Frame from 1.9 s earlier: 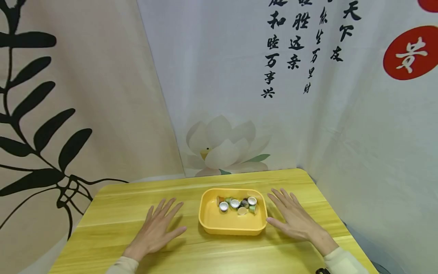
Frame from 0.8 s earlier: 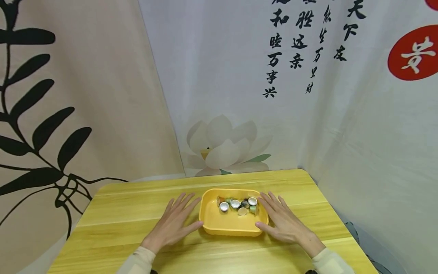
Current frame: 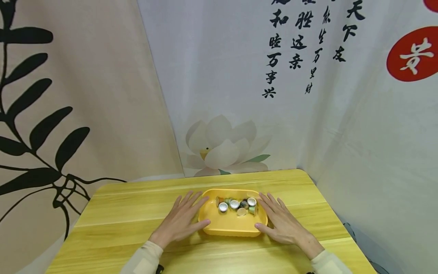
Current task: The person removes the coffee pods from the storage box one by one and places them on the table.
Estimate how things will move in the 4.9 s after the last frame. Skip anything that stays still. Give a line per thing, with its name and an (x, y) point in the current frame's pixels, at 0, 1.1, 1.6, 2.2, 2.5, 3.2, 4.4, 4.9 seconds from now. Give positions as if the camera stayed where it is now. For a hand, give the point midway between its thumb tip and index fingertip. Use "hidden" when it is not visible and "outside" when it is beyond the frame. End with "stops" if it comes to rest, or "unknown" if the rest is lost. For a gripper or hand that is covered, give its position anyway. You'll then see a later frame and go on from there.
dark coffee pod with silver lid: (223, 207) (223, 207) (223, 207) (224, 207) (223, 207) (221, 209) (200, 198) (183, 211)
left hand: (205, 208) (221, 207) (222, 208) (223, 207) (223, 209) (219, 212) (200, 202) (184, 214)

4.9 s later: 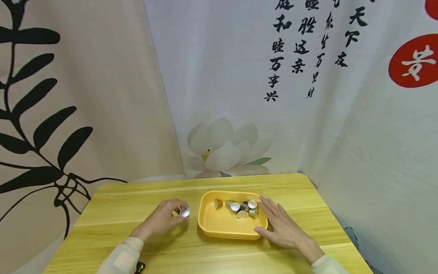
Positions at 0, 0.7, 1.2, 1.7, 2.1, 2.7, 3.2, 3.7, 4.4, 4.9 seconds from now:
left hand: (185, 216) (183, 222) (184, 220) (183, 218) (186, 209) (205, 203) (215, 205) (218, 207) (216, 213) (216, 215)

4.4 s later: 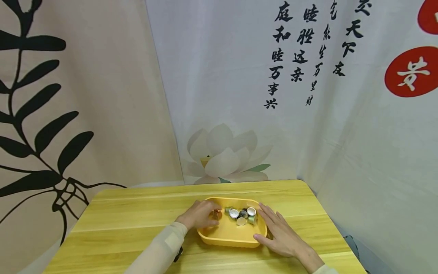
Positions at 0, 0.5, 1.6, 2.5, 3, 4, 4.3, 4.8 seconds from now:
orange coffee pod with silver lid: (218, 215) (220, 217) (217, 215) (212, 210) (201, 209) (177, 212) (170, 215) (166, 221)
left hand: (215, 219) (215, 222) (215, 216) (211, 213) (201, 211) (178, 214) (171, 217) (167, 222)

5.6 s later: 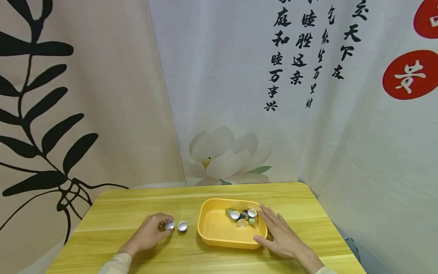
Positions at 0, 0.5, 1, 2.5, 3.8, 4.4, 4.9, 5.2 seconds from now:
left hand: (171, 226) (171, 227) (171, 228) (188, 211) (228, 213) (232, 214) (234, 217) (231, 221)

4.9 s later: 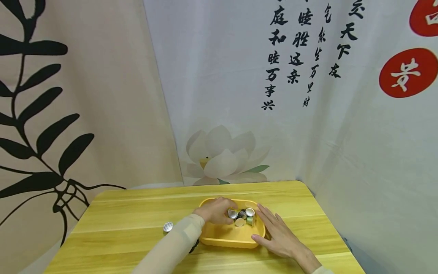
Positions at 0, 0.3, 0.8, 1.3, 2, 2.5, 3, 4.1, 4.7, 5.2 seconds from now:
coffee pod with silver lid: (233, 215) (232, 215) (231, 217) (231, 216) (220, 211) (200, 208) (175, 212) (154, 226) stops
left hand: (232, 216) (229, 220) (227, 220) (229, 219) (220, 213) (199, 211) (176, 215) (155, 230) stops

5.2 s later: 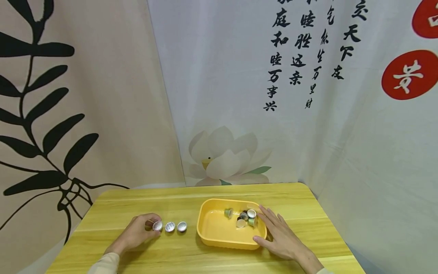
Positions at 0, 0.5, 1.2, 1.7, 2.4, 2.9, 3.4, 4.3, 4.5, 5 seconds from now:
left hand: (158, 228) (158, 228) (158, 220) (165, 213) (184, 208) (205, 209) (219, 211) (227, 212) (228, 213) (227, 218)

